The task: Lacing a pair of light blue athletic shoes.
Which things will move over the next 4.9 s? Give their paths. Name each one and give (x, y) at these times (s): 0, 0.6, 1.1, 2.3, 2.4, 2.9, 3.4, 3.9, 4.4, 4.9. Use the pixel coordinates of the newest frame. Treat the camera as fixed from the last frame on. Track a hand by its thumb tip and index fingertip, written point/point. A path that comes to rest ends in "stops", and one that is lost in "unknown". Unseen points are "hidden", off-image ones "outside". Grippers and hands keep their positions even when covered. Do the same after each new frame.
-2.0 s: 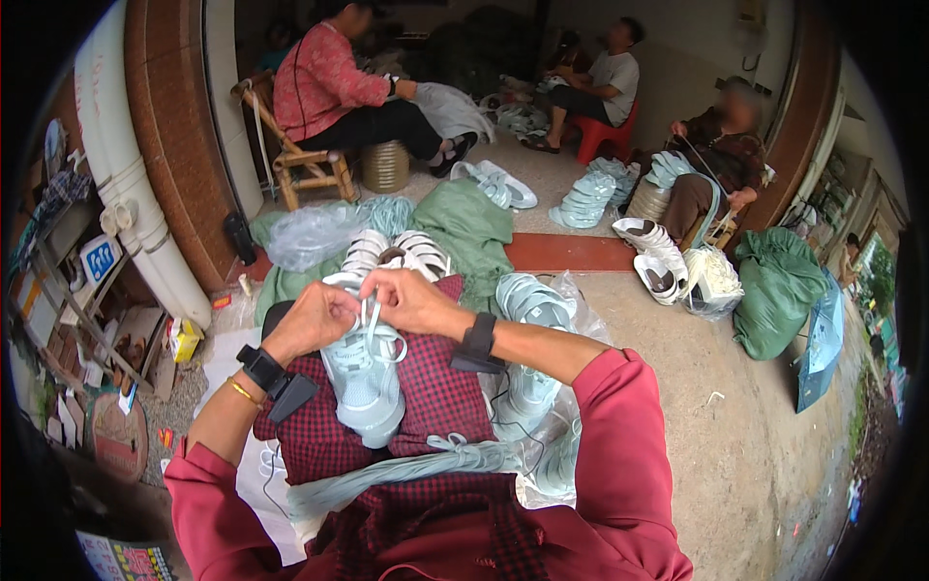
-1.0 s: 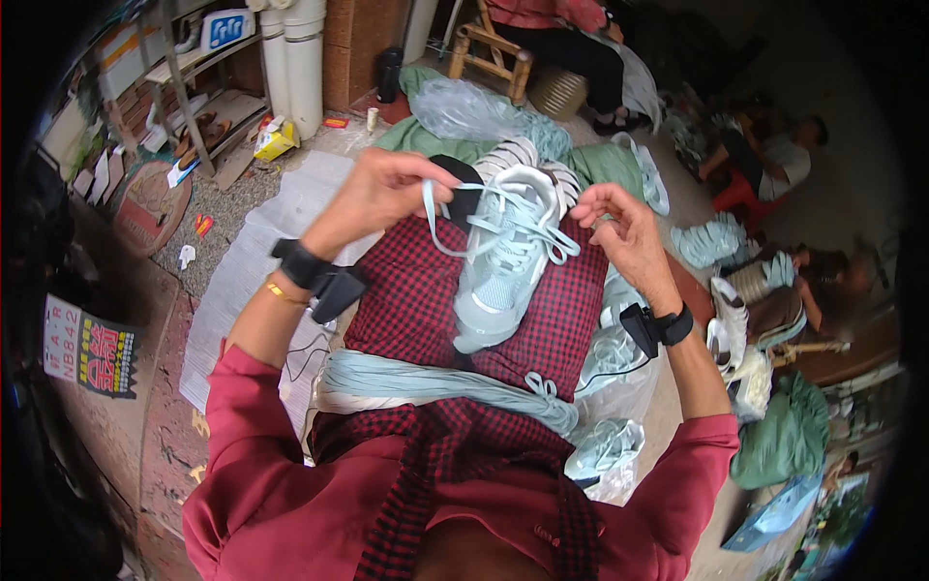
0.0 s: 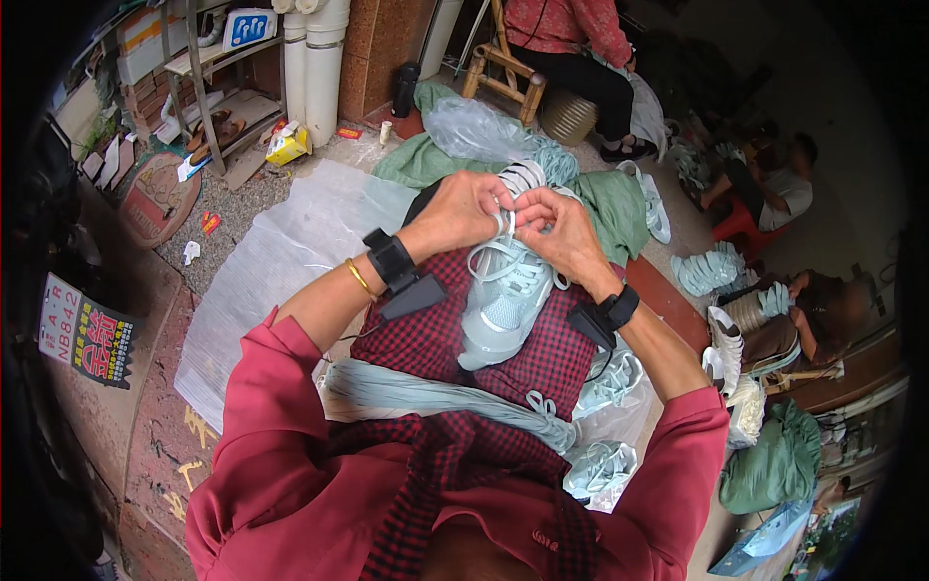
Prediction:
light blue athletic shoe: (507, 288) (511, 280) (512, 282) (436, 333) (428, 348) (452, 352) (563, 234) (484, 320) hidden hidden
light blue athletic shoe: hidden hidden hidden (512, 261) (505, 271) (392, 58) (339, 163) (510, 231) (500, 280) (508, 281)
light blue shoelace: (504, 247) (526, 246) (528, 251) (451, 404) (436, 432) (515, 306) (567, 214) hidden hidden hidden
left hand: (497, 220)/(501, 213) (484, 218)/(490, 209) (463, 223)/(473, 209) (531, 218)/(514, 211) (533, 225)/(518, 218) (376, 69)/(391, 70) (359, 96)/(373, 94) (537, 157)/(525, 156) (521, 194)/(519, 187) (496, 234)/(493, 226)
right hand: (517, 232)/(516, 211) (593, 241)/(597, 231) (544, 227)/(534, 213) (466, 398)/(473, 374) (452, 429)/(457, 407) (484, 430)/(495, 417) (596, 201)/(595, 190) (575, 244)/(573, 219) (544, 263)/(541, 218) (528, 237)/(542, 224)

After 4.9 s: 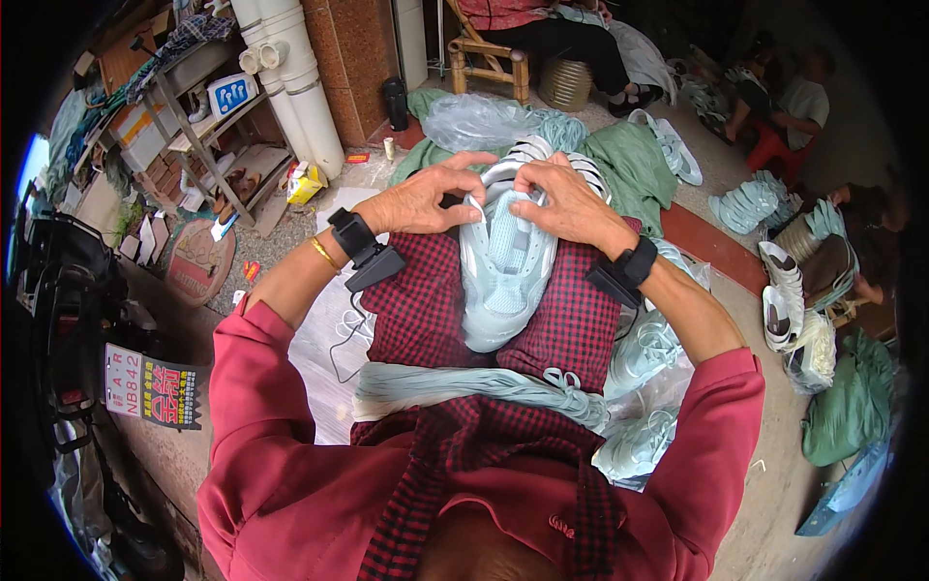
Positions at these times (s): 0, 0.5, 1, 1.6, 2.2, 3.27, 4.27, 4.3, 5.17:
light blue shoelace: hidden hidden hidden hidden (506, 358) (658, 190) (510, 279) (509, 273) (513, 270)
left hand: (480, 216)/(477, 209) (497, 213)/(497, 202) (495, 216)/(496, 189) (492, 218)/(485, 195) (489, 359)/(487, 356) (309, 160)/(311, 188) (500, 300)/(498, 295) (499, 292)/(499, 284) (489, 285)/(507, 272)
right hand: (516, 210)/(529, 194) (523, 202)/(508, 180) (536, 216)/(524, 182) (558, 252)/(551, 236) (516, 364)/(514, 366) (842, 265)/(847, 273) (524, 286)/(524, 283) (524, 283)/(526, 280) (529, 274)/(539, 269)

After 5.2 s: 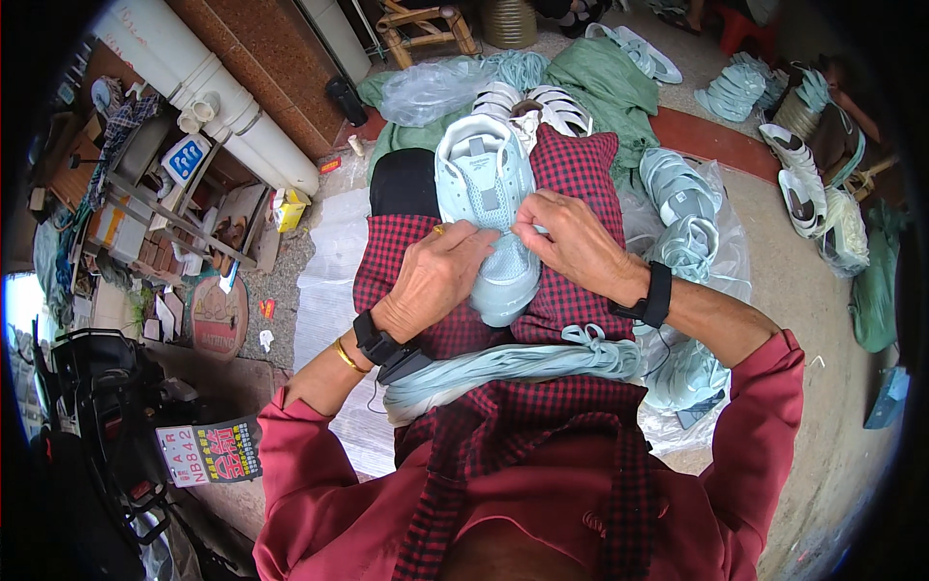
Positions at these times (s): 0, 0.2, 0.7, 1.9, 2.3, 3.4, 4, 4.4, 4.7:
light blue shoelace: (502, 231) (501, 231) (480, 232) (362, 241) (503, 226) (494, 229) (512, 238) (494, 220) (491, 238)
left hand: (483, 254)/(496, 235) (487, 253)/(497, 234) (473, 243)/(474, 232) (148, 302)/(142, 299) (261, 222)/(255, 206) (279, 278)/(290, 259) (152, 342)/(148, 326) unknown
right hand: (520, 229)/(530, 221) (516, 230)/(526, 219) (503, 233)/(505, 224) (533, 227)/(517, 208) (703, 179)/(706, 181) (673, 237)/(675, 232) (851, 275)/(851, 272) (883, 311)/(886, 300) (775, 215)/(775, 207)

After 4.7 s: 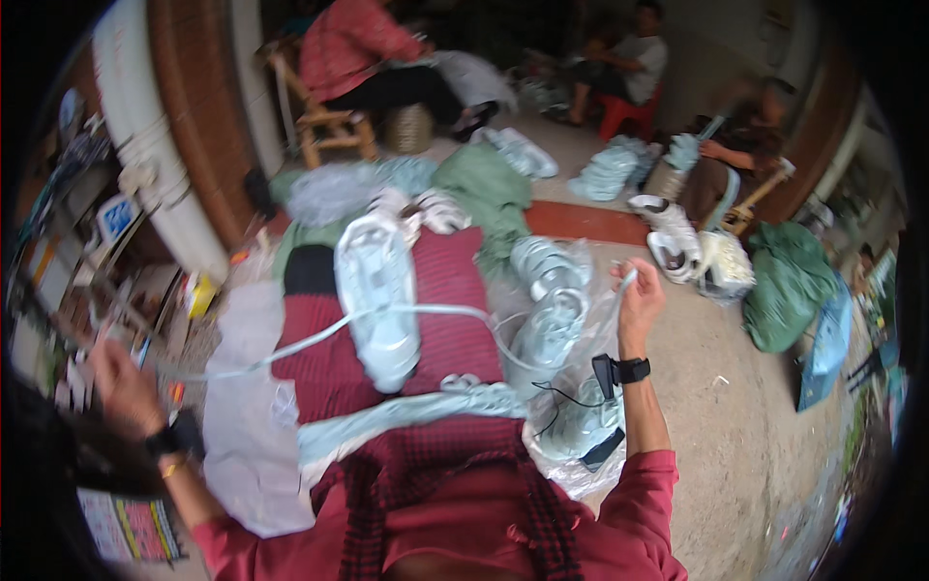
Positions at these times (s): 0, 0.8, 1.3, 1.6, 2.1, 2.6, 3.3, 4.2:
left hand: (108, 341)/(104, 324) (354, 310)/(361, 303) (350, 319)/(356, 308) (356, 322)/(358, 312) (358, 316)/(371, 294) (349, 329)/(350, 305) (353, 320)/(347, 299) (344, 320)/(346, 300)
right hand: (630, 266)/(629, 261) (416, 299)/(422, 291) (408, 302)/(409, 294) (406, 301)/(406, 292) (415, 301)/(395, 284) (403, 309)/(400, 301) (613, 499)/(601, 481) (671, 479)/(654, 465)

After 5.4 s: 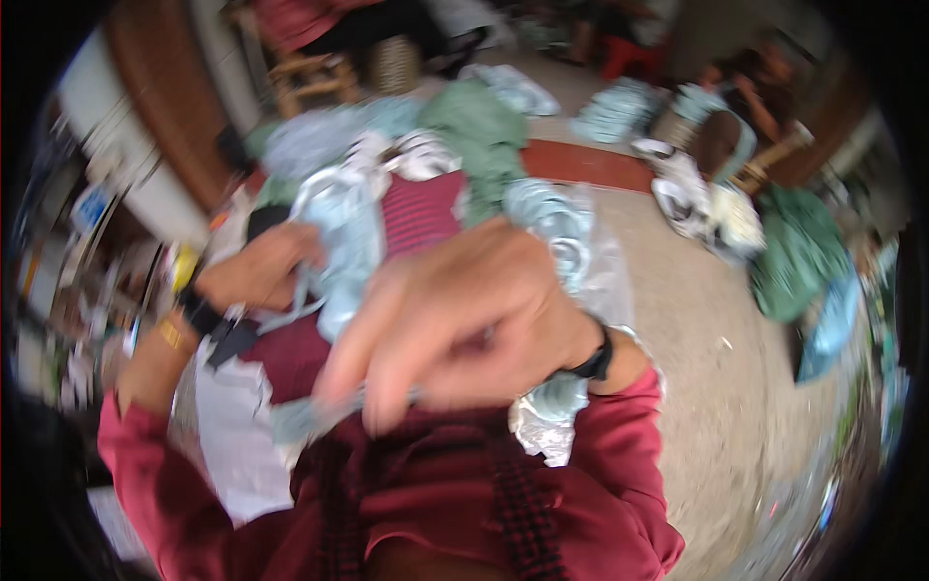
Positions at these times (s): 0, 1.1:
light blue athletic shoe: (343, 247) (357, 267)
light blue shoelace: (298, 308) (358, 273)
left hand: (290, 285)/(312, 270) (340, 221)/(343, 238)
right hand: (410, 374)/(397, 382) (384, 246)/(390, 236)

